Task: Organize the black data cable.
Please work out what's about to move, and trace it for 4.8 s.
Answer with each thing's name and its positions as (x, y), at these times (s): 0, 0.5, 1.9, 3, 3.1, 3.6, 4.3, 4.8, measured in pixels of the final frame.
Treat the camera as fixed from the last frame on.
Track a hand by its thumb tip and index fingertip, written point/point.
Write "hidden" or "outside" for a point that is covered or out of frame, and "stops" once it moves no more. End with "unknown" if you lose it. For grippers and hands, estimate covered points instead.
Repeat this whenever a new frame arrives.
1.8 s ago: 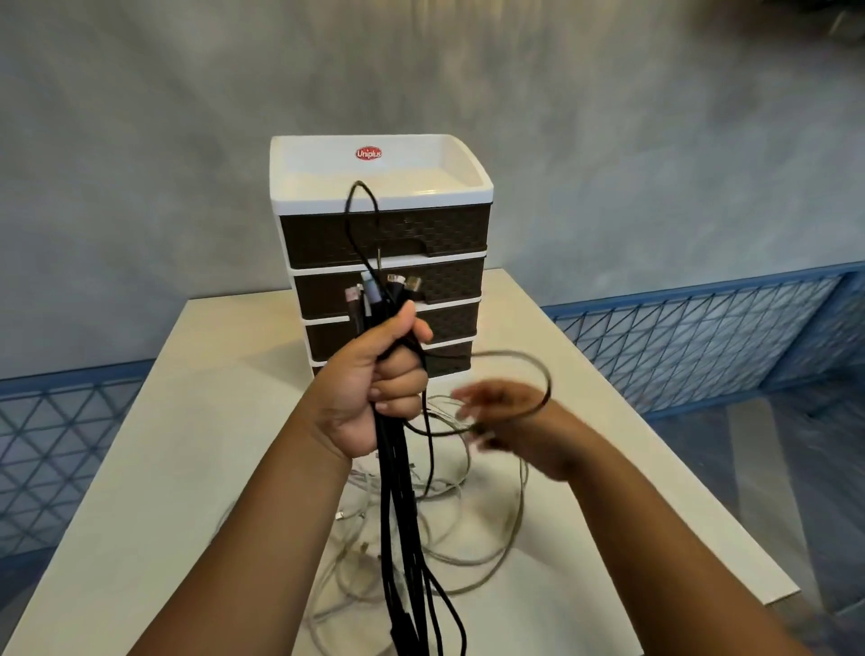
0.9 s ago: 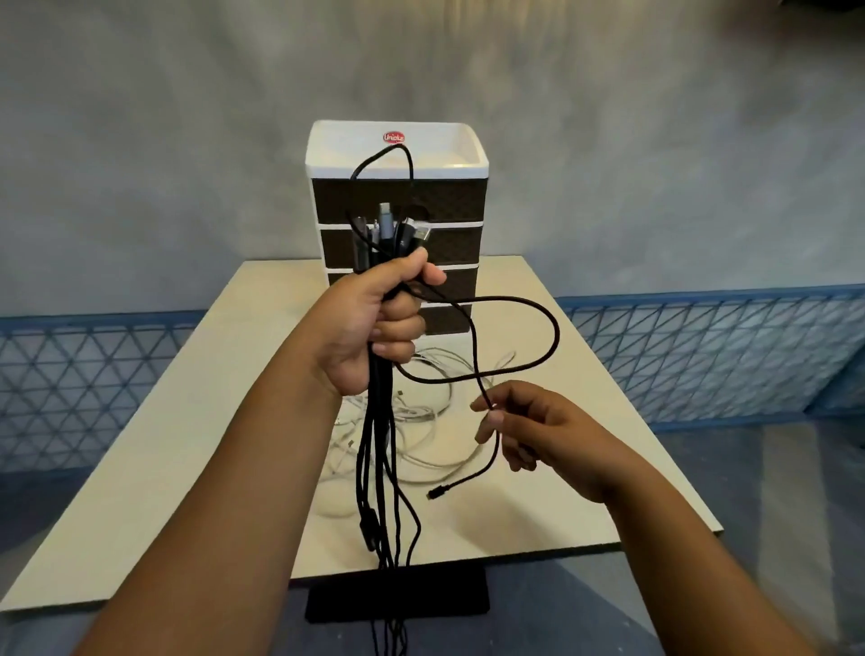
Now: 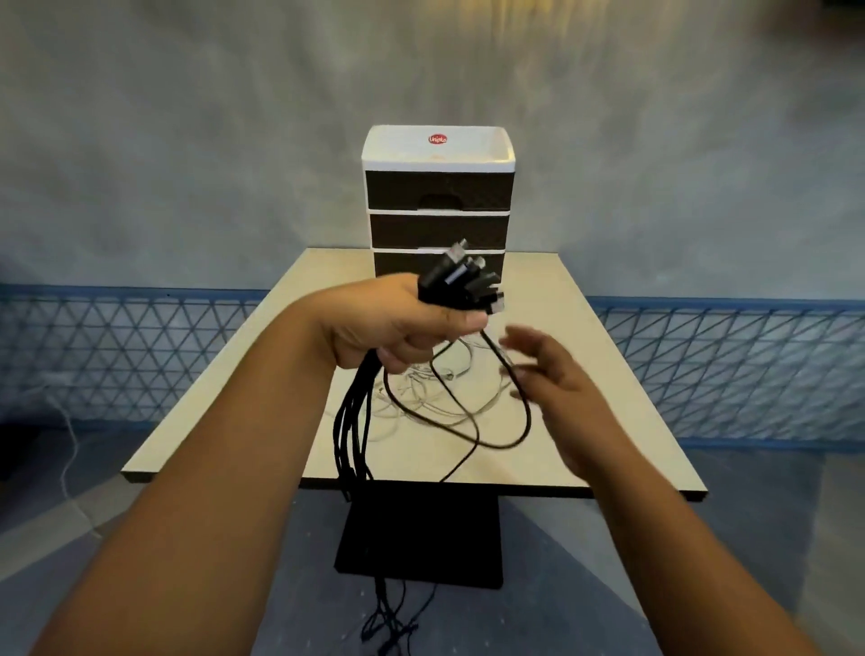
bundle of black data cables: (355, 413) (340, 428) (401, 349) (414, 412) (436, 423) (473, 423) (439, 356) (406, 289)
left hand: (478, 326)/(463, 331) (460, 343)/(435, 350) (305, 123)/(289, 156) (467, 364)/(449, 385) (493, 372)/(471, 410) (481, 367)/(495, 400) (425, 290)/(428, 305) (376, 199)/(382, 214)
right hand: (514, 377)/(501, 335) (526, 309)/(510, 320) (421, 486)/(446, 514) (505, 377)/(498, 395) (502, 367)/(494, 383) (496, 350)/(494, 371) (450, 396)/(453, 402) (442, 449)/(444, 464)

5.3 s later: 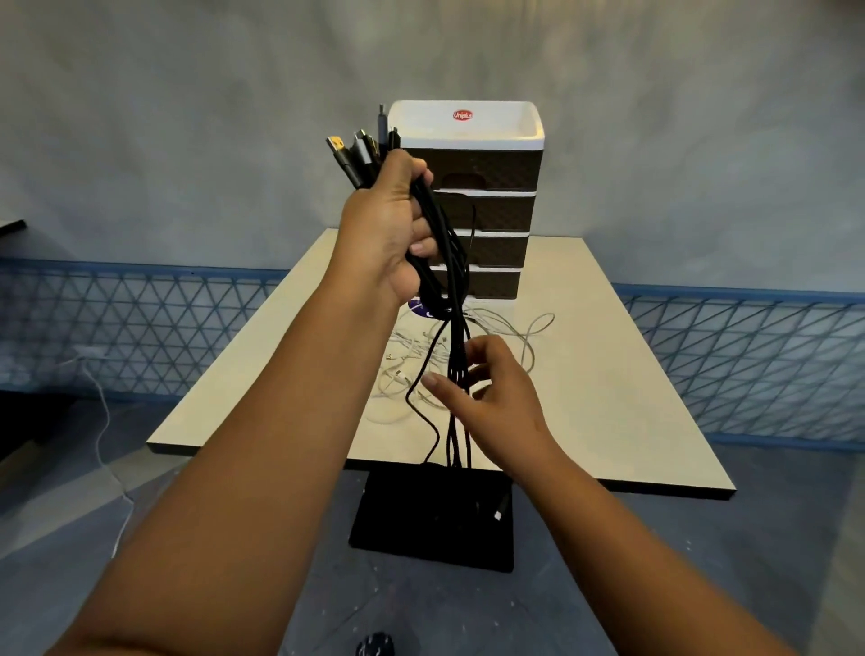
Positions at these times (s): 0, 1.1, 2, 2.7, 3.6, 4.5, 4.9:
bundle of black data cables: (453, 277) (433, 255) (423, 238) (463, 219) (437, 230) (494, 265) (488, 297)
left hand: (421, 173)/(427, 188) (370, 118)/(364, 137) (358, 67)/(347, 83) (391, 43)/(385, 62) (362, 46)/(354, 64) (477, 147)/(481, 162) (481, 229)/(485, 248)
right hand: (431, 372)/(454, 359) (513, 446)/(512, 445) (441, 526)/(441, 495) (446, 398)/(449, 404) (464, 512)/(465, 548) (442, 351)/(482, 266) (473, 328)/(471, 318)

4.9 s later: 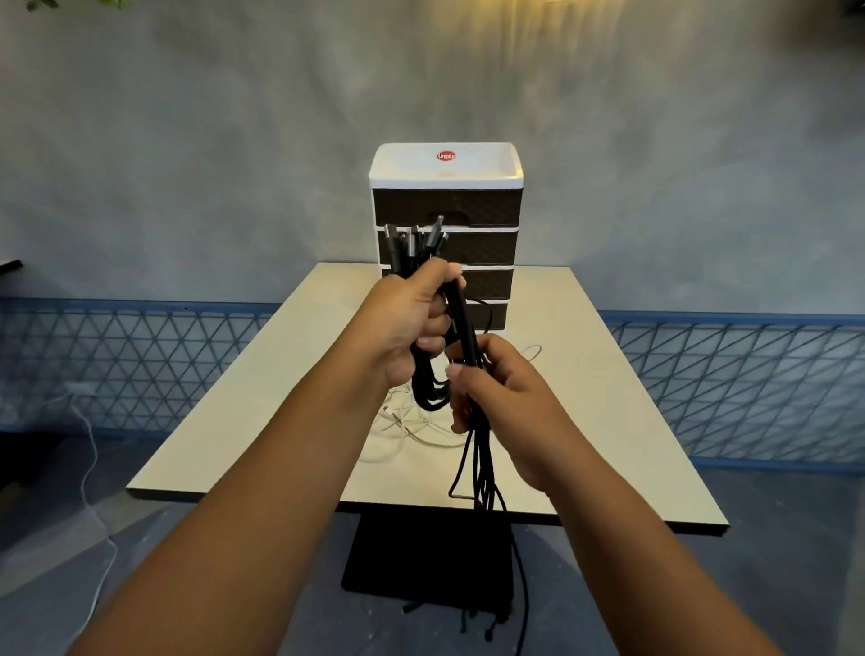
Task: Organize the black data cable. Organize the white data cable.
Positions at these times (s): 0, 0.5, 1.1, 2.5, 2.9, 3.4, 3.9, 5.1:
bundle of black data cables: (464, 338) (414, 393) (413, 364) (340, 363) (338, 365) (343, 355) (344, 339) (338, 341)
grey-white data cable: (511, 390) (511, 390) (511, 390) (511, 390) (517, 394) (489, 370) (473, 363) (416, 391)
left hand: (455, 272)/(458, 290) (379, 218)/(347, 243) (428, 153)/(398, 189) (323, 245)/(322, 263) (335, 266)/(332, 280) (356, 269)/(347, 282) (363, 260)/(360, 275) (327, 251)/(332, 270)
right hand: (449, 370)/(447, 360) (532, 404)/(540, 435) (436, 446)/(458, 385) (427, 397)/(423, 397) (414, 417)/(420, 422) (436, 306)/(447, 324) (444, 268)/(428, 262) (419, 404)/(421, 410)

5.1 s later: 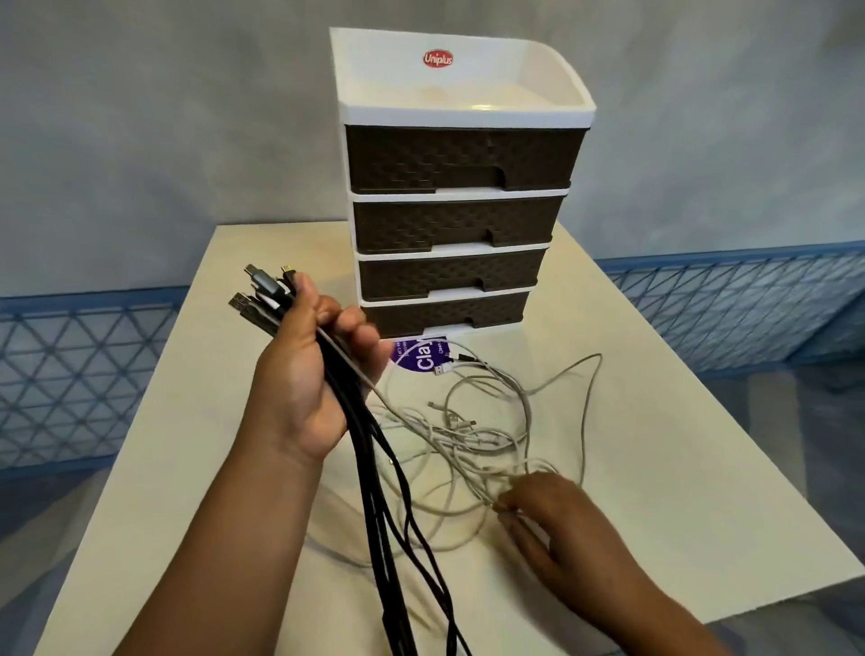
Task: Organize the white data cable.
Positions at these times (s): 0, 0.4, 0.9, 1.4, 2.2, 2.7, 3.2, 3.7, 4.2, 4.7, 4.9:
bundle of black data cables: (368, 460) (372, 460) (402, 473) (374, 462) (424, 517) outside outside hidden outside outside outside
grey-white data cable: (466, 467) (522, 389) (499, 315) (421, 328) (736, 431) outside outside outside hidden hidden hidden
left hand: (299, 272)/(324, 318) (355, 278)/(361, 316) (432, 305)/(439, 329) (365, 280)/(384, 295) (485, 338)/(485, 384) (550, 526)/(630, 580) unknown
right hand: (501, 512)/(499, 515) (565, 329)/(548, 322) (469, 315)/(458, 257) (496, 348)/(484, 355) (597, 283)/(547, 256) outside/(847, 574) outside outside outside outside outside

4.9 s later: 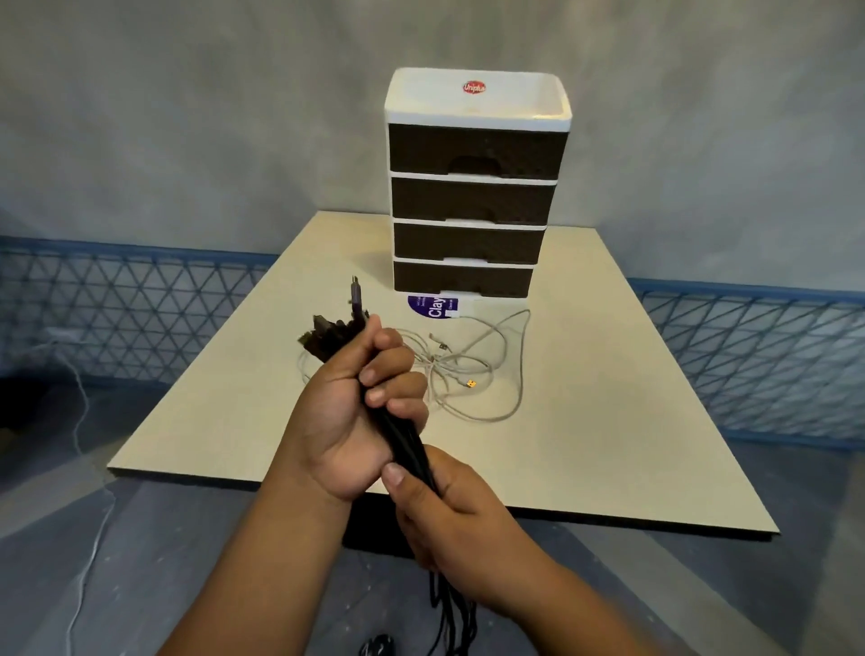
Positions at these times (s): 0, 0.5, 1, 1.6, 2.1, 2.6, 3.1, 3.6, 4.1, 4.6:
bundle of black data cables: (406, 444) (344, 381) (351, 359) (359, 347) (361, 345) (363, 347) (380, 333) (349, 340) (364, 335) (363, 332)
white data cable: (446, 368) (414, 384) (430, 352) (467, 255) (445, 210) (346, 275) (373, 301) (396, 333) (431, 244) (442, 214)
left hand: (385, 315)/(387, 343) (328, 253)/(306, 287) (354, 258)/(334, 275) (394, 262)/(400, 273) (389, 259)/(379, 279) (368, 232)/(399, 255) (380, 247)/(380, 265) (338, 227)/(335, 243) (389, 238)/(413, 236) (398, 246)/(392, 253)
right hand: (387, 470)/(406, 502) (431, 399)/(434, 414) (441, 337)/(433, 336) (450, 205)/(421, 193) (465, 211)/(469, 222) (359, 316)/(363, 331) (362, 356)/(376, 377) (438, 407)/(439, 412) (430, 190)/(413, 186) (437, 151)/(418, 151)

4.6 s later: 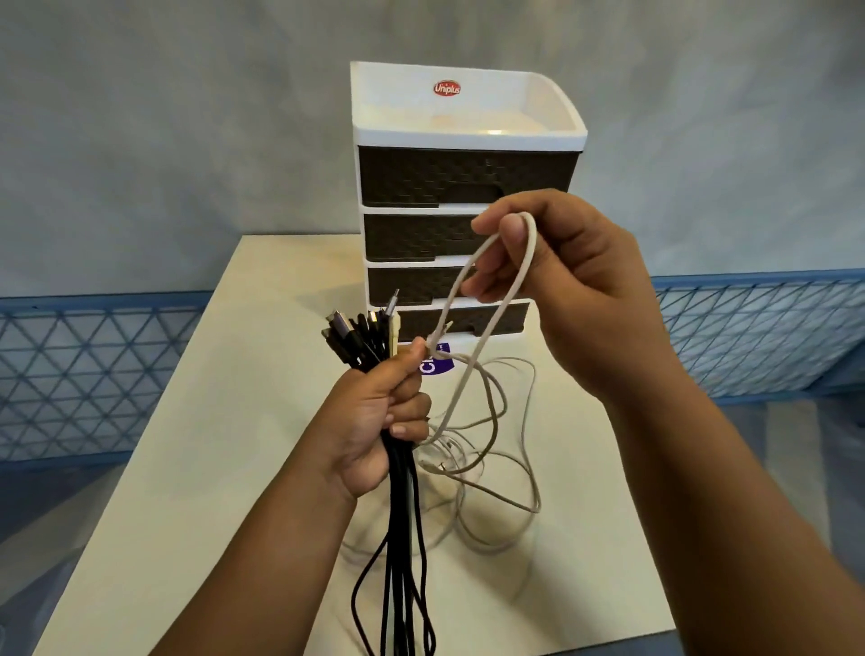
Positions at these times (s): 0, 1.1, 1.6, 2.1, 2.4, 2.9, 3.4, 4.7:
bundle of black data cables: (401, 487) (429, 493) (405, 473) (407, 466) (412, 465) (432, 492) (417, 500) outside
white data cable: (500, 304) (413, 325) (385, 408) (466, 283) (500, 237) (522, 210) (650, 292) outside
left hand: (425, 342)/(421, 356) (466, 347)/(472, 386) (394, 303)/(408, 328) (372, 290)/(385, 315) (394, 293)/(438, 290) (474, 350)/(476, 379) (445, 348)/(458, 367) (476, 605)/(554, 646)
right hand: (508, 226)/(476, 225) (454, 243)/(445, 234) (437, 451)/(437, 438) (529, 257)/(522, 289) (582, 131)/(555, 166) (602, 167)/(582, 187) (760, 109)/(756, 142) unknown

